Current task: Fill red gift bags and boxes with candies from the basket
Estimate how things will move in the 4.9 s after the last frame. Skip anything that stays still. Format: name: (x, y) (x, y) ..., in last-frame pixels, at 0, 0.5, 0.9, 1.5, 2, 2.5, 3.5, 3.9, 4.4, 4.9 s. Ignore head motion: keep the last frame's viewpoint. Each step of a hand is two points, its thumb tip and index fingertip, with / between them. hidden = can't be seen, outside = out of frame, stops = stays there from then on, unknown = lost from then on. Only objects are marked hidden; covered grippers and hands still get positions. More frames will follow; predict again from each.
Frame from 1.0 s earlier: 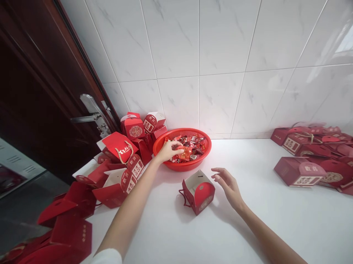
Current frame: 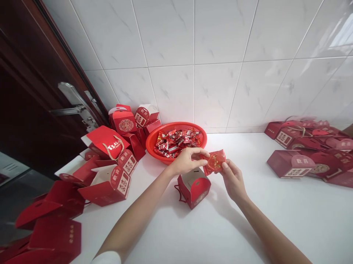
red candy packets with gold print: (216, 162) (227, 166) (224, 169) (223, 171) (222, 172) (220, 173) (221, 170) stops
small red candy with white label: hidden hidden hidden hidden hidden (179, 141) (213, 164) (218, 165) stops
left hand: (208, 162)/(210, 158) (183, 143)/(185, 140) (179, 147)/(184, 145) (177, 137)/(181, 135) (176, 135)/(178, 131) (180, 143)/(182, 140) (217, 158)/(218, 159) (211, 156)/(214, 156) (177, 150)/(180, 150) (175, 145)/(176, 142)
right hand: (222, 162)/(216, 165) (228, 161)/(222, 157) (225, 162)/(219, 161) (222, 164)/(215, 163) (221, 164)/(215, 164) (218, 166)/(214, 164) (221, 158)/(216, 160) stops

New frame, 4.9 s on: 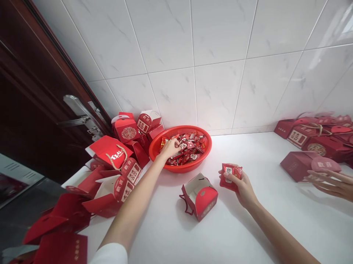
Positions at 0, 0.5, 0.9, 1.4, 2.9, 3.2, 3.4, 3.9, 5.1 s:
red candy packets with gold print: (231, 177) (230, 178) (229, 178) (228, 179) (229, 179) (230, 177) (231, 178) (232, 177) (215, 148)
left hand: (180, 150)/(180, 147) (181, 156)/(183, 147) (184, 153)/(187, 149) (182, 150)/(185, 146) (181, 151)/(180, 148) (183, 152)/(181, 148) (177, 161)/(177, 157) (180, 144)/(179, 143) (188, 146)/(192, 140)
right hand: (224, 171)/(225, 167) (222, 172)/(224, 168) (221, 173)/(223, 169) (221, 173)/(223, 169) (220, 174)/(222, 169) (223, 173)/(223, 168) (224, 173)/(223, 168) (227, 171)/(224, 168) (208, 143)/(207, 138)

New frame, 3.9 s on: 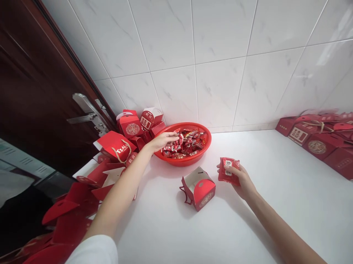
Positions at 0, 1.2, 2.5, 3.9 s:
red candy packets with gold print: (229, 171) (213, 143) (228, 135) (227, 135)
left hand: (181, 140)/(179, 139) (188, 141)/(192, 136) (174, 142)/(171, 139) (201, 142)/(201, 137)
right hand: (224, 164)/(222, 162) (206, 138)/(206, 134) (220, 131)/(222, 127) (219, 131)/(222, 128)

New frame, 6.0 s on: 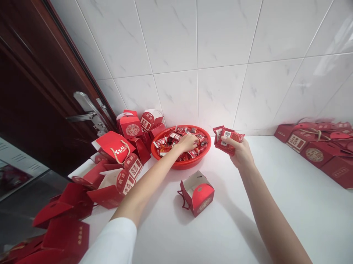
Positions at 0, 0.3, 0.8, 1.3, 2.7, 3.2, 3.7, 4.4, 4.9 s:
red gift box: (197, 194) (197, 194) (197, 194) (197, 194) (199, 197) (200, 201) (202, 199) (203, 197) (204, 195)
red candy packets with gold print: (228, 140) (229, 140) (223, 142) (216, 147) (207, 162) (197, 180) (207, 175) (205, 171) (206, 181)
small orange-red candy: hidden (195, 140) (184, 131) (190, 142) (198, 199) hidden hidden hidden hidden
right hand: (221, 136)/(223, 133) (221, 136)/(223, 132) (216, 138)/(218, 134) (208, 145)/(206, 140) (201, 173)/(196, 164) (197, 192)/(192, 184) (206, 186)/(204, 183) (201, 183)/(203, 175) (206, 179)/(205, 184)

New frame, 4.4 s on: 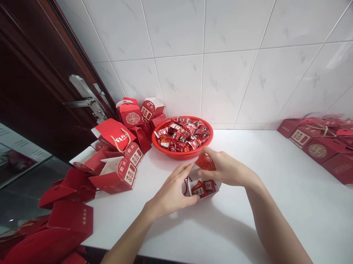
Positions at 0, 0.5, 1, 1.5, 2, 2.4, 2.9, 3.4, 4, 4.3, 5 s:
red gift box: (203, 186) (204, 185) (204, 186) (204, 186) (203, 184) (203, 184) (201, 181) stops
red candy packets with gold print: (206, 162) (206, 171) (200, 178) (199, 181) (199, 183) (201, 185) (200, 177) hidden hidden hidden hidden
left hand: (197, 195)/(197, 162) (193, 192)/(191, 161) (191, 192)/(194, 175) (191, 193)/(198, 164) (191, 195)/(197, 166) (191, 196)/(198, 166) (187, 182)/(192, 159) (195, 173)/(189, 156) (193, 175)/(200, 166) (197, 175)/(202, 168) (196, 175)/(195, 166)
right hand: (201, 173)/(204, 165) (207, 170)/(206, 174) (209, 177)/(203, 183) (205, 176)/(198, 182) (209, 184)/(209, 191) (209, 190)/(209, 192) (216, 176)/(207, 175) unknown

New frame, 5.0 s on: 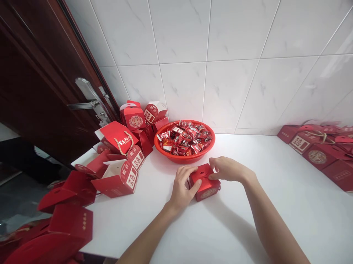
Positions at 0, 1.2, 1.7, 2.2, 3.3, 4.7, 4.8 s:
red gift box: (205, 183) hidden outside stops
red gift box: (116, 178) (116, 178) (116, 178) (116, 178) hidden (194, 180) (194, 180)
left hand: (199, 179)/(198, 170) (181, 183)/(184, 179) (164, 177)/(166, 172) (132, 172)/(134, 166) unknown

